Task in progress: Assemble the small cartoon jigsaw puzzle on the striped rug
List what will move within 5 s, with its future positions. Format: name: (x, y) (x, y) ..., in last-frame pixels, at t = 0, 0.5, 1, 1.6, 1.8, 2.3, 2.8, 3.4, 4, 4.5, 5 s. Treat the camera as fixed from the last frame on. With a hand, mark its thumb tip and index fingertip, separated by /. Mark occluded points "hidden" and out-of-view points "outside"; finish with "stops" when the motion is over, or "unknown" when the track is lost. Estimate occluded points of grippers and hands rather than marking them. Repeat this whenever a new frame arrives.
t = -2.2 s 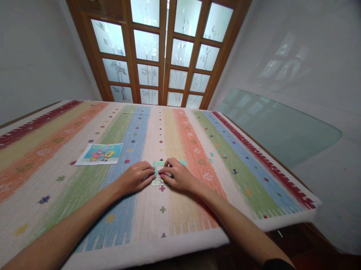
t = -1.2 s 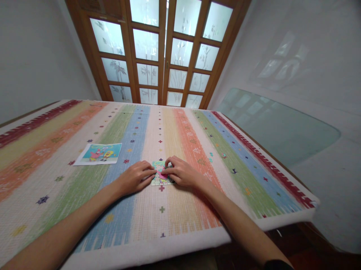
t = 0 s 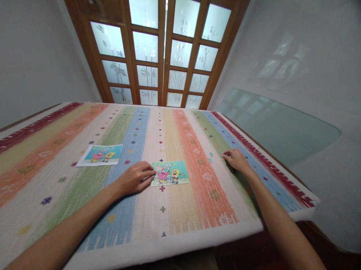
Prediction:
multicolored jigsaw piece: (223, 155) (190, 166) (167, 168) (166, 169) (165, 171) (162, 172) (162, 171) (161, 170) (161, 170) hidden hidden
right hand: (223, 155)/(223, 156) (193, 164)/(191, 165) (170, 171)/(167, 171) (167, 170)/(165, 171) (165, 172)/(166, 172) (163, 172)/(164, 172) (163, 172)/(162, 173) (161, 173)/(162, 173) (161, 177)/(162, 173) (160, 178)/(161, 175) (189, 155)/(187, 156)

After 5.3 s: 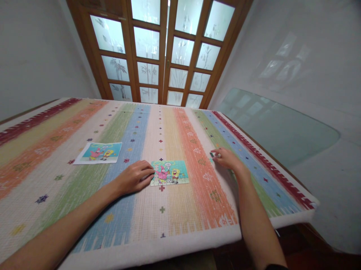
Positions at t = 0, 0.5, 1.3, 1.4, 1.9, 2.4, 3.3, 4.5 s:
turquoise jigsaw piece: (212, 154) (212, 155) (162, 173) (163, 173) (159, 176) (159, 174) (157, 176) hidden
right hand: (213, 157)/(209, 154) (213, 157)/(211, 156) (163, 176)/(161, 176) (164, 174)/(162, 175) (166, 174)/(159, 178) (160, 177)/(159, 178) (154, 182)/(158, 183) (208, 160)/(208, 160)

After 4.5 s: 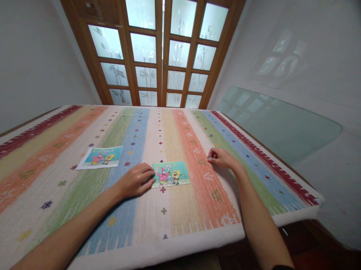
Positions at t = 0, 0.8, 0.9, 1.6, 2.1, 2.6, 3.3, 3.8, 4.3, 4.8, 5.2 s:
turquoise jigsaw piece: (209, 158) (171, 174) (170, 176) (159, 174) hidden hidden hidden hidden hidden hidden hidden
left hand: (154, 179)/(157, 178) (154, 179)/(157, 178) (154, 178)/(157, 178) (154, 179)/(156, 179) (154, 178)/(156, 179) (154, 178)/(157, 178) (154, 177)/(158, 172) (155, 179)/(163, 171) (158, 180)/(161, 164) (152, 186)/(154, 159) (156, 185)/(155, 155)
right hand: (209, 160)/(208, 160) (172, 175)/(171, 177) (170, 178)/(170, 179) (161, 183)/(158, 176) (159, 185)/(156, 176) (163, 180)/(159, 169) (184, 181)/(177, 165) (177, 180)/(171, 167) (175, 182)/(169, 164) (182, 183)/(177, 160) (180, 181)/(176, 161)

